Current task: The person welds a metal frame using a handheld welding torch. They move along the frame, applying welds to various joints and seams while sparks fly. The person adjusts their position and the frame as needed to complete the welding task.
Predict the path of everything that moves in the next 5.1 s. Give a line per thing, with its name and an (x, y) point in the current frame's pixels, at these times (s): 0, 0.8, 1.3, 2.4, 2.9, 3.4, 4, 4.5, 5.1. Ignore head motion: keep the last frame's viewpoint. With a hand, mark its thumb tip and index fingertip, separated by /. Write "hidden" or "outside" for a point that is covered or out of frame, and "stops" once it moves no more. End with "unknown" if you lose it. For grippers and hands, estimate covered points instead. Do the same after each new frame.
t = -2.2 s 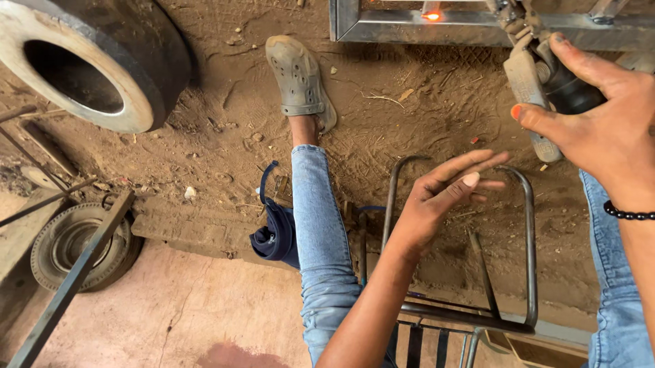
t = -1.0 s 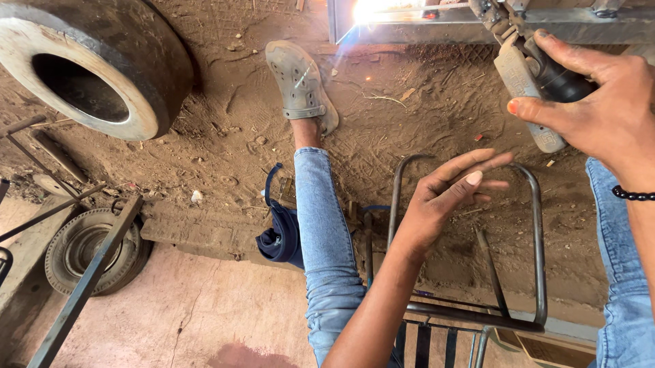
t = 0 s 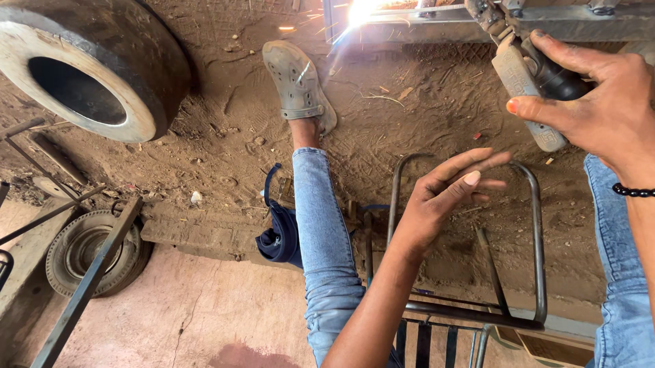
welding electrode holder with rod: (528, 65) (527, 67) (527, 67) (523, 77) (583, 121) (508, 139) (453, 140) (421, 153) (414, 150)
left hand: (473, 175)/(488, 149) (471, 174)/(486, 150) (473, 176)/(490, 151) (469, 181)/(484, 155) (459, 180)/(474, 166) (417, 169)/(430, 155) (413, 177)/(426, 168) (393, 182)/(404, 170) (390, 179)/(398, 165)
right hand: (511, 107)/(541, 36) (509, 110)/(539, 39) (511, 110)/(538, 39) (506, 113)/(533, 42) (596, 156)/(559, 130) (541, 149)/(484, 130) (415, 176)/(472, 140) (393, 180)/(437, 136) (388, 177)/(426, 133)

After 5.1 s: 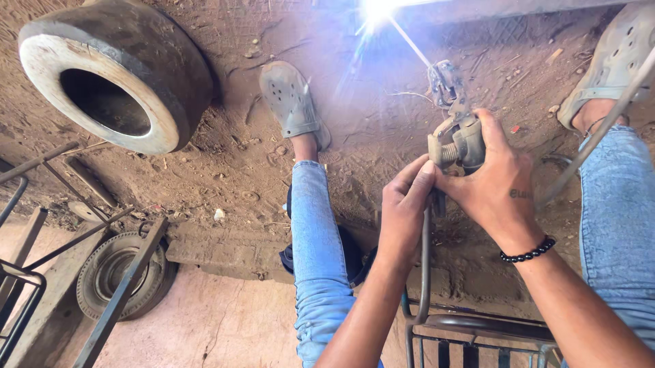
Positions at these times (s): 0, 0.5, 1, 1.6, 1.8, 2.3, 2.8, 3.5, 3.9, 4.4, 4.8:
welding electrode holder with rod: (456, 133) (457, 132) (457, 131) (450, 131) (451, 131) (448, 129) (447, 130) (442, 129) stops
right hand: (428, 165)/(470, 111) (427, 166)/(465, 112) (429, 168)/(484, 107) (428, 167)/(475, 109) (428, 168)/(475, 110) (429, 170)/(472, 104) (425, 170)/(468, 103) (425, 169)/(463, 104) (425, 165)/(465, 105) (419, 167)/(462, 101) (420, 167)/(459, 101)

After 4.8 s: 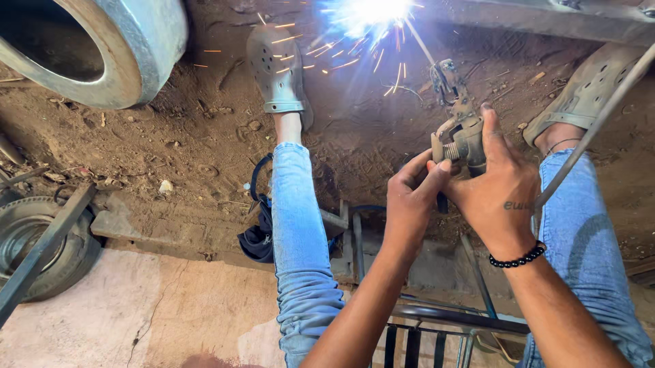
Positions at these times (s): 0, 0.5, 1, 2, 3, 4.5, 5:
welding electrode holder with rod: (460, 131) (458, 128) (454, 130) (450, 127) (442, 129) (436, 127) (437, 128)
left hand: (444, 165)/(443, 148) (442, 162)/(441, 147) (441, 162)/(440, 147) (436, 159)/(434, 143) (431, 160)/(429, 143) (425, 158)/(424, 142) (425, 158)/(421, 144)
right hand: (435, 167)/(489, 108) (434, 161)/(488, 109) (429, 165)/(482, 105) (429, 158)/(478, 107) (418, 160)/(468, 101) (409, 158)/(460, 97) (414, 157)/(460, 102)

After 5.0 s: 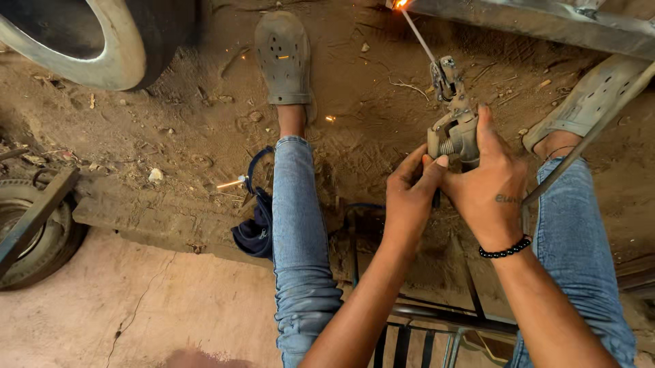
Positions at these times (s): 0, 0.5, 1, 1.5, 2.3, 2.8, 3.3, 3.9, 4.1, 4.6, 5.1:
welding electrode holder with rod: (455, 128) (453, 127) (451, 124) (444, 123) (444, 121) (445, 117) (445, 113) (444, 110) (445, 109) (447, 105) (448, 101)
left hand: (442, 157)/(434, 143) (441, 159)/(439, 141) (439, 164)/(432, 140) (433, 163)/(429, 142) (433, 161)/(427, 140) (433, 161)/(426, 140) (434, 159)/(424, 138) (433, 155)/(425, 132) (434, 157)/(422, 135) (434, 152)/(420, 130) (436, 149)/(422, 126)
right hand: (431, 156)/(483, 103) (426, 155)/(476, 99) (423, 154)/(480, 100) (418, 155)/(472, 101) (421, 153)/(470, 96) (418, 150)/(472, 92) (418, 149)/(476, 88) (417, 144)/(474, 81) (419, 143)/(475, 79) (419, 140)/(475, 78) (420, 135)/(478, 71)

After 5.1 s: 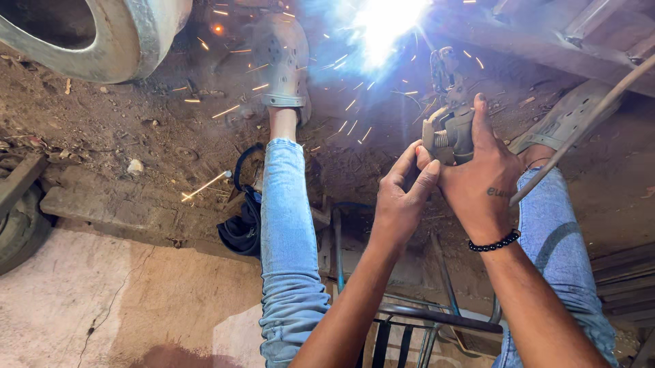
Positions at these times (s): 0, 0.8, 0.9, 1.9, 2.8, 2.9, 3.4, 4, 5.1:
welding electrode holder with rod: (450, 120) (494, 105) (503, 108) outside outside outside outside outside hidden
left hand: (437, 165)/(422, 140) (460, 164)/(450, 138) (468, 164)/(460, 135) outside (585, 284)/(562, 231) outside/(627, 207) outside outside unknown
right hand: (422, 150)/(481, 95) (453, 132)/(515, 84) (462, 131)/(527, 86) outside (599, 344)/outside outside unknown

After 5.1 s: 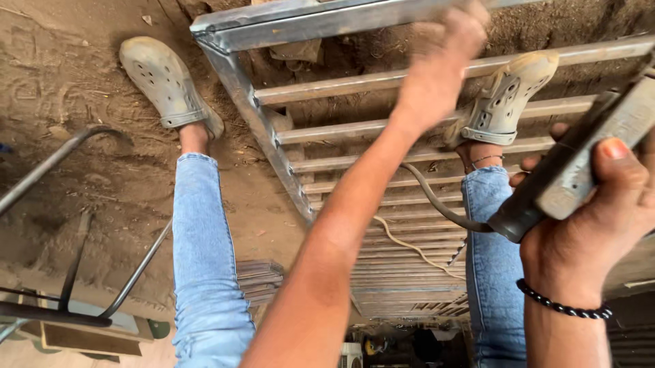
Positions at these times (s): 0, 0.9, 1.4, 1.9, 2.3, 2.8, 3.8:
welding electrode holder with rod: (583, 153) (436, 117) (413, 116) (411, 114) (410, 113) (412, 111) (414, 107)
left hand: (452, 72)/(477, 32) (401, 198)/(409, 164) (386, 197)/(387, 158) (386, 193)/(385, 154) stops
right hand: (603, 150)/(594, 123) (404, 160)/(456, 113) (385, 160)/(430, 107) (382, 160)/(426, 109) (381, 160)/(430, 103) (380, 156)/(431, 104) (384, 152)/(433, 100)

